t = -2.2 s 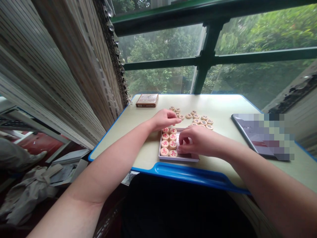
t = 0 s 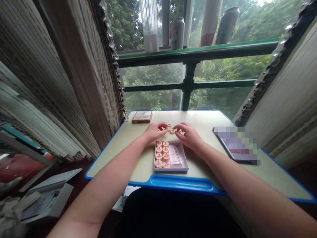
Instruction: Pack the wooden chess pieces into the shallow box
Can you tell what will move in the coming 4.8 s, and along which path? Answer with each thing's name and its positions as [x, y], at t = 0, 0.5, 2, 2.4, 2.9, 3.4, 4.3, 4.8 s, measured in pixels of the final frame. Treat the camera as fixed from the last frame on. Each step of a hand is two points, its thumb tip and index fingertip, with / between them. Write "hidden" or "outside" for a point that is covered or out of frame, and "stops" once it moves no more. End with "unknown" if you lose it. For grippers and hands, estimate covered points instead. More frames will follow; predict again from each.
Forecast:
round wooden chess piece with red character: [175, 130] [173, 130] [168, 161] [166, 164] [164, 164] [164, 163] [165, 155] [165, 155]
round wooden chess piece with red character: [167, 128] [169, 129] [167, 130] [168, 132] [167, 138] [167, 140] [166, 143] [164, 144]
left hand: [168, 131]/[168, 128] [174, 133]/[173, 128] [170, 130]/[168, 130] [171, 133]/[169, 133] [167, 139]/[169, 140] [169, 141]/[170, 141] [166, 142]/[169, 142] [165, 143]/[169, 143]
right hand: [176, 131]/[172, 130] [172, 128]/[172, 128] [172, 164]/[170, 159] [170, 170]/[170, 162] [169, 167]/[168, 165] [168, 167]/[168, 165] [168, 146]/[168, 144] [168, 145]/[165, 145]

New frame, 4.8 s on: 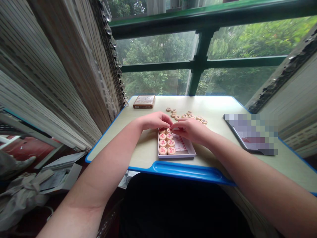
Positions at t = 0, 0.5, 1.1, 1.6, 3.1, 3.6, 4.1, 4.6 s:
round wooden chess piece with red character: [169, 130] [168, 130] [168, 125] stops
left hand: [170, 129]/[174, 129] [169, 129]/[173, 128] [168, 124]/[171, 123] [168, 120]/[172, 119] [168, 102]/[175, 108] [166, 104]/[177, 111] [166, 104]/[177, 113] [168, 99]/[173, 106]
right hand: [174, 131]/[170, 131] [175, 129]/[173, 127] [184, 117]/[185, 121] [198, 116]/[197, 116] [190, 114]/[185, 114] [193, 114]/[192, 116] [190, 118]/[189, 115] [185, 118]/[184, 114]

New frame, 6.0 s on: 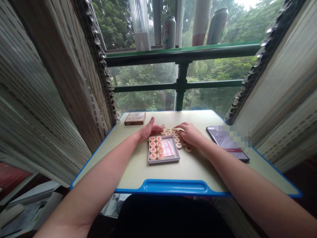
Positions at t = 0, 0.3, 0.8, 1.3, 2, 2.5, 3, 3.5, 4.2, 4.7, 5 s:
round wooden chess piece with dark character: hidden hidden [153, 128] [154, 130] [161, 125] [165, 131] [167, 141] stops
left hand: [153, 116]/[163, 130] [156, 117]/[162, 132] [155, 130]/[155, 127] [155, 134]/[156, 128] [163, 128]/[162, 119] [166, 135]/[169, 124] [158, 132]/[162, 130] [162, 128]/[164, 130] [163, 131]/[163, 134] stops
right hand: [180, 130]/[175, 128] [177, 129]/[173, 126] [176, 129]/[173, 130] [176, 129]/[173, 130] [171, 131]/[167, 123] [168, 131]/[168, 131] [168, 141]/[167, 142] [167, 143]/[167, 142] [169, 140]/[169, 139] [169, 140]/[169, 139] [173, 132]/[172, 133]

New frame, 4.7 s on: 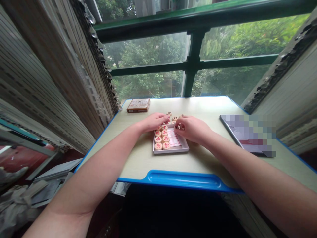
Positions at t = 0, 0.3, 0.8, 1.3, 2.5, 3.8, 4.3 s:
round wooden chess piece with dark character: hidden hidden hidden hidden [201, 117] [181, 118] [177, 115]
left hand: [172, 116]/[170, 123] [172, 119]/[171, 124] [174, 119]/[172, 125] [175, 120]/[172, 126] [175, 120]/[173, 126] [177, 119]/[175, 114] [178, 119]/[178, 114]
right hand: [176, 129]/[176, 128] [182, 120]/[180, 122] [193, 116]/[189, 116] [182, 122]/[179, 122] [202, 117]/[201, 115] [182, 117]/[182, 114] [179, 116]/[181, 114]

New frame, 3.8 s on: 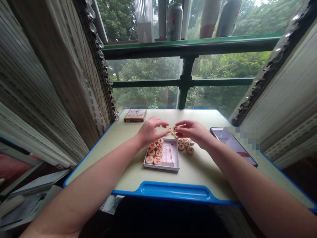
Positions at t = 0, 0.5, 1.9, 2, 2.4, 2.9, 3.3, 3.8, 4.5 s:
round wooden chess piece with dark character: [174, 130] [171, 127] [174, 145] stops
round wooden chess piece with dark character: hidden hidden hidden hidden hidden [191, 130] [191, 130] [192, 129] [184, 124]
left hand: [170, 131]/[169, 126] [171, 131]/[171, 127] [174, 145]/[171, 146] stops
right hand: [176, 129]/[175, 126] [173, 128]/[174, 126] [188, 127]/[186, 128] [188, 127]/[186, 129] [191, 127]/[188, 127] [194, 133]/[188, 129] [193, 132]/[188, 129] [193, 130]/[191, 127] [183, 126]/[182, 124]

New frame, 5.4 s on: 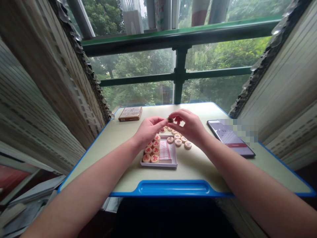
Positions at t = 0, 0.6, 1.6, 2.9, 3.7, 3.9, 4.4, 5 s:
round wooden chess piece with dark character: [170, 120] [168, 121] [167, 124] [162, 148] hidden hidden hidden hidden
left hand: [170, 121]/[169, 123] [168, 119]/[167, 121] [167, 120]/[165, 123] [162, 119]/[161, 121] [156, 146]/[157, 146] [155, 149]/[156, 148] [153, 149]/[152, 149] [149, 145]/[146, 145]
right hand: [167, 124]/[170, 119] [167, 126]/[168, 120] [171, 127]/[165, 123] [163, 154]/[164, 150] [172, 135]/[169, 139] [168, 147]/[165, 149] [160, 153]/[159, 151] [160, 150]/[161, 150]

